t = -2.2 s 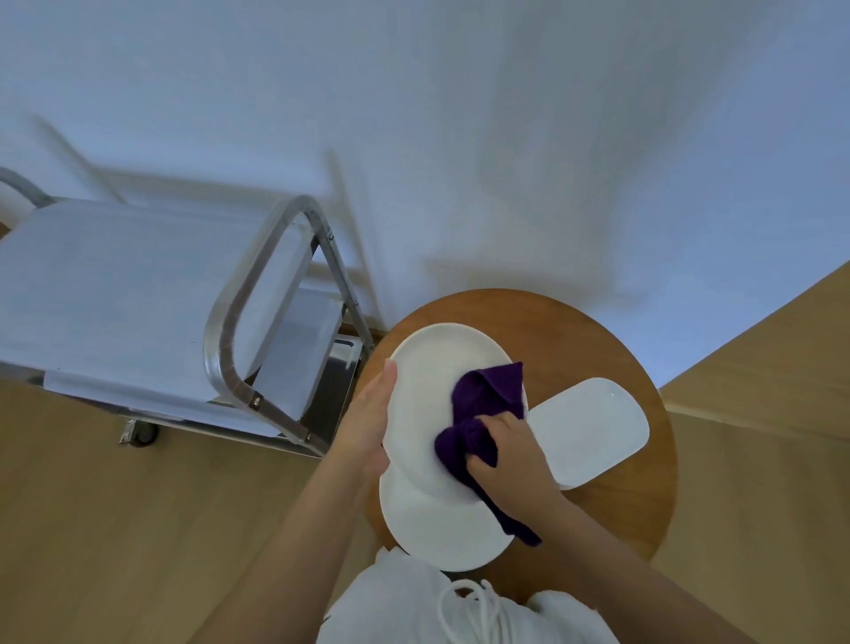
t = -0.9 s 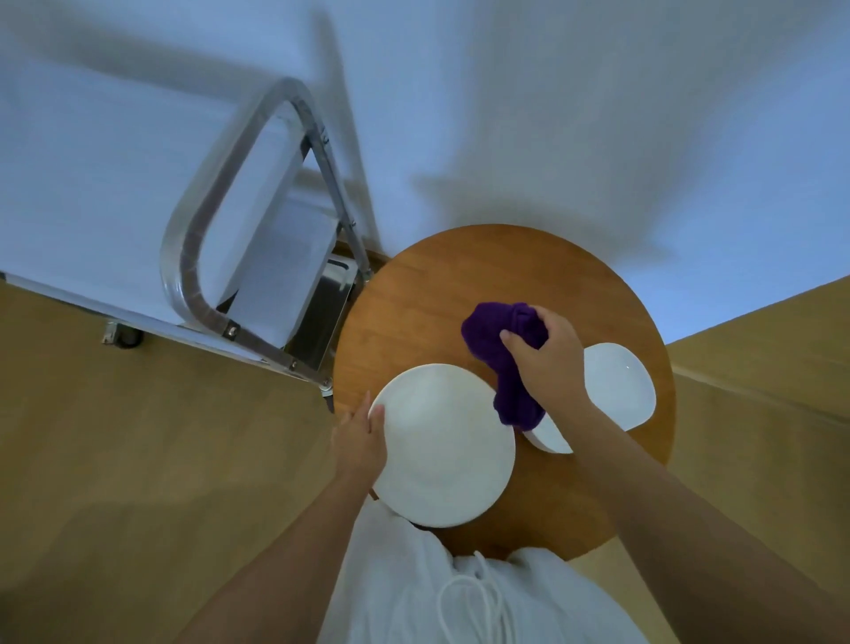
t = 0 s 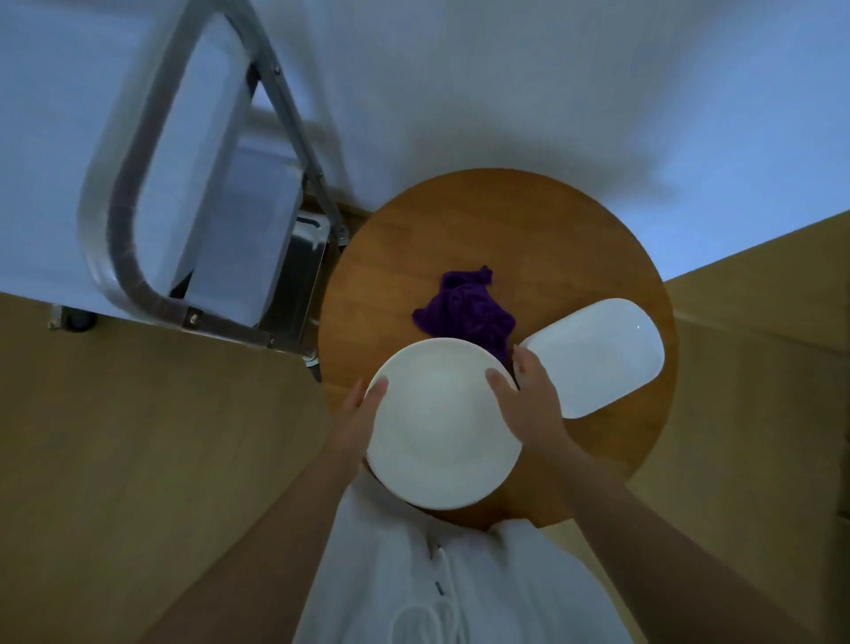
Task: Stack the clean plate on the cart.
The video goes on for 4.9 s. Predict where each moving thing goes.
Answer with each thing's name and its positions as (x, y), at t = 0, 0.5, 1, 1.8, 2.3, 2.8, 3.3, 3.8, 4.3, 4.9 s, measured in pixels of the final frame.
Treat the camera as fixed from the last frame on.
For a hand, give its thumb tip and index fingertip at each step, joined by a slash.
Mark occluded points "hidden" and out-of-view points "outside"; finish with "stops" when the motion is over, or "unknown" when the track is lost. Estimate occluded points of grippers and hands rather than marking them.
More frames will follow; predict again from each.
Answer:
round white plate: (442, 422) (442, 421) (442, 421) (348, 470) (70, 516) outside outside outside outside outside
stack of round white plates: hidden hidden hidden (358, 476) (125, 509) outside outside outside outside outside
left hand: (383, 375)/(376, 376) (396, 369)/(404, 369) (385, 365)/(414, 376) (236, 434)/(283, 427) outside outside outside outside outside outside
right hand: (487, 365)/(510, 345) (500, 378)/(494, 384) (508, 373)/(491, 380) (407, 381)/(398, 408) (78, 410)/(117, 425) outside outside outside outside outside

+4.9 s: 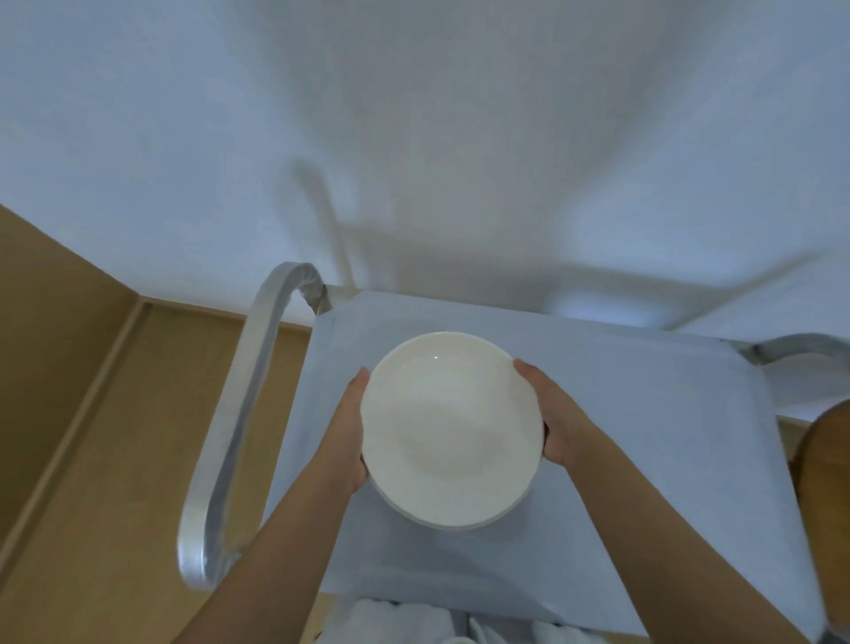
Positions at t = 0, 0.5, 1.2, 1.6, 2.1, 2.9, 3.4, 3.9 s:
round white plate: (452, 429) (474, 433) stops
left hand: (368, 371)/(397, 376) (479, 373)/(464, 348) outside outside outside outside outside outside
right hand: (512, 362)/(494, 377) (592, 397)/(586, 408) outside outside outside outside outside outside

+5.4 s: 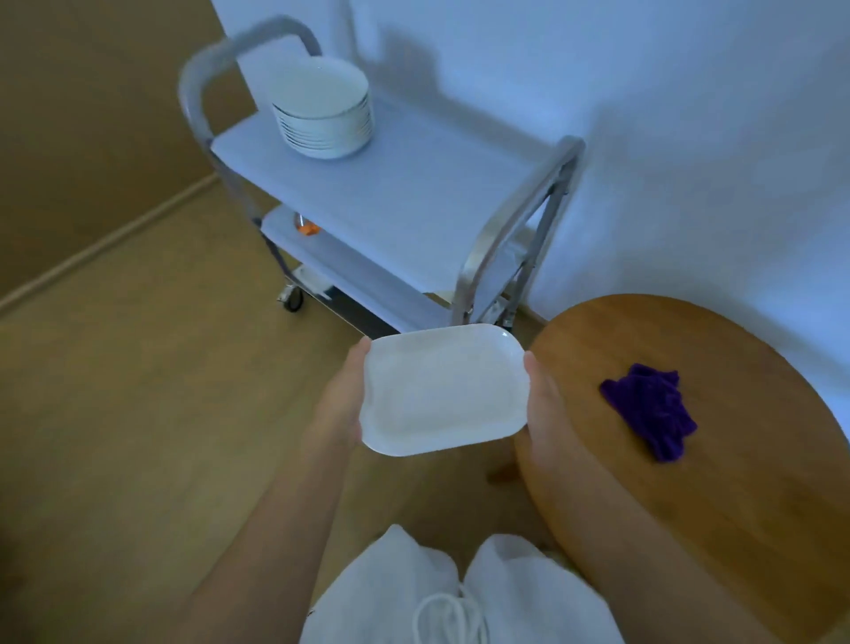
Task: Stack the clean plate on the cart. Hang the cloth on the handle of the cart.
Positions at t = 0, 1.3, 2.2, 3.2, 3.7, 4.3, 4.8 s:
stack of rectangular white dishes: (445, 389) (410, 196) (436, 186) (426, 177) stops
purple cloth: (651, 409) (651, 409) (651, 409) (651, 409) (651, 409) (671, 403) (660, 314)
left hand: (372, 340)/(388, 356) (372, 137)/(373, 162) (424, 137)/(416, 167) (643, 245)/(646, 244) (638, 369)/(635, 366) (664, 399)/(658, 389) (698, 290)/(682, 289)
right hand: (517, 350)/(503, 369) (468, 188)/(458, 194) (479, 192)/(470, 189) (629, 314)/(623, 312) (646, 401)/(654, 405) (647, 409)/(666, 410) (680, 298)/(686, 305)

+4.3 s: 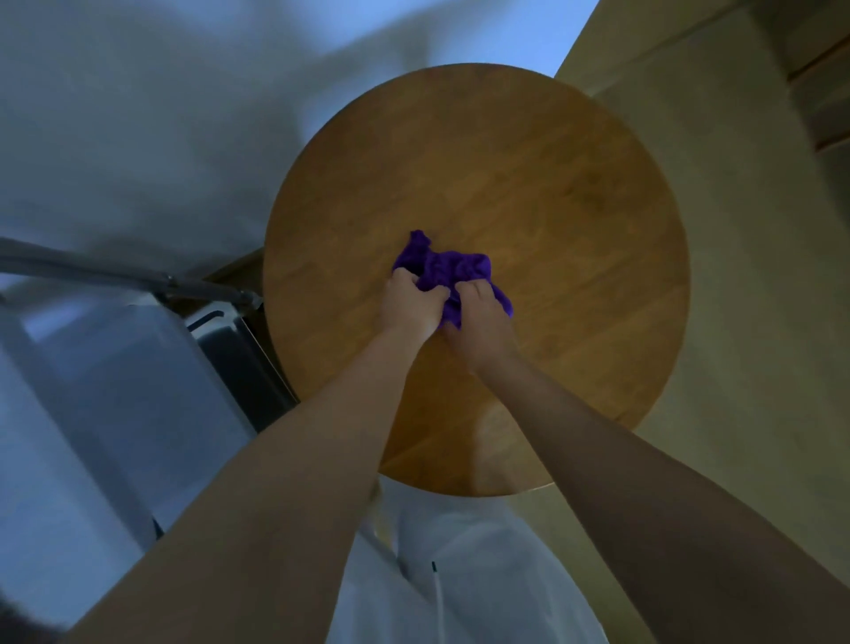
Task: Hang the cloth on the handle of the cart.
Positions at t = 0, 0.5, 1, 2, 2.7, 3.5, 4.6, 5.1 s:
purple cloth: (449, 276) (336, 338) outside outside outside outside hidden outside
left hand: (443, 285)/(427, 285) (316, 252)/(302, 265) outside unknown
right hand: (446, 315)/(454, 284) (319, 292)/(339, 312) outside unknown

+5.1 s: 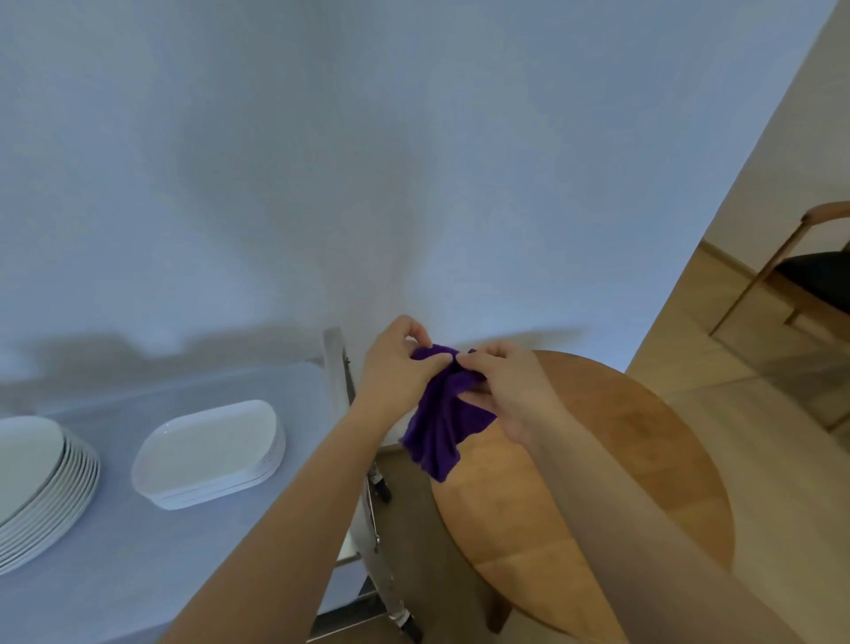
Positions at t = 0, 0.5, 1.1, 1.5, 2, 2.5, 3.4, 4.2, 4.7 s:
purple cloth: (445, 412) (453, 422) (429, 403) (420, 394) (417, 372) (424, 373) (440, 365) (452, 449) (446, 421)
left hand: (447, 350)/(433, 345) (457, 360)/(445, 309) (419, 307)/(436, 308) (388, 297)/(406, 298) (368, 289)/(384, 289) (390, 282)/(404, 278) (416, 250)/(426, 289) (386, 285)/(393, 302) (390, 371)/(435, 408)
right hand: (454, 357)/(463, 358) (464, 327)/(439, 342) (449, 390)/(445, 382) (434, 428)/(425, 403) (504, 320)/(513, 314) (511, 322)/(488, 333) (508, 277)/(506, 257) (453, 385)/(432, 381) (460, 376)/(446, 369)

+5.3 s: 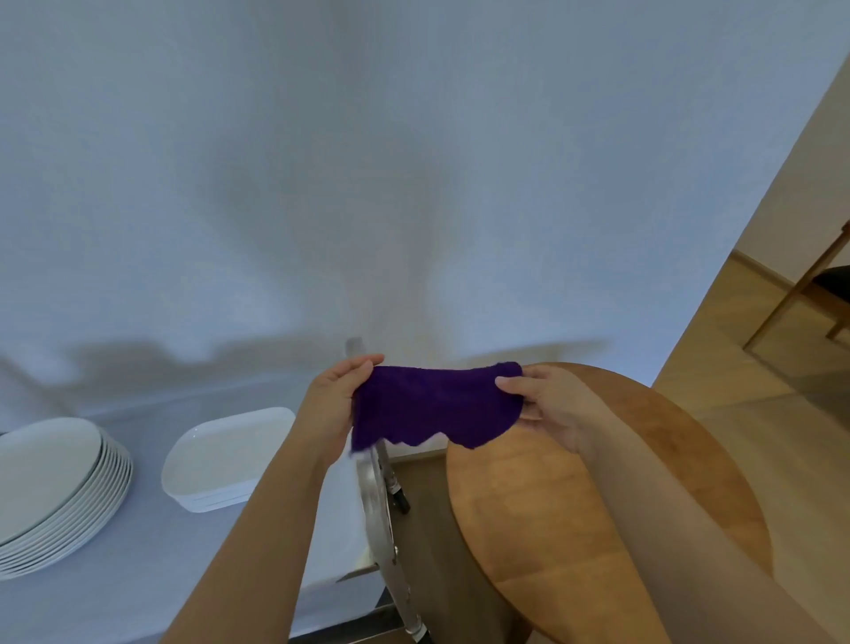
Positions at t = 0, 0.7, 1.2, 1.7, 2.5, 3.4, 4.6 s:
purple cloth: (436, 404) (448, 401) (456, 370) (461, 422) (383, 412) (360, 430) (371, 434)
left hand: (370, 365)/(384, 356) (384, 376)/(389, 353) (389, 372)/(391, 372) (459, 386)/(460, 392) (350, 391)/(352, 338) (342, 381)/(351, 363) (292, 399)/(289, 385)
right hand: (491, 385)/(495, 376) (517, 370)/(509, 358) (524, 310)/(527, 307) (432, 364)/(425, 365) (452, 398)/(451, 392) (435, 419)/(436, 415) (420, 368)/(415, 365)

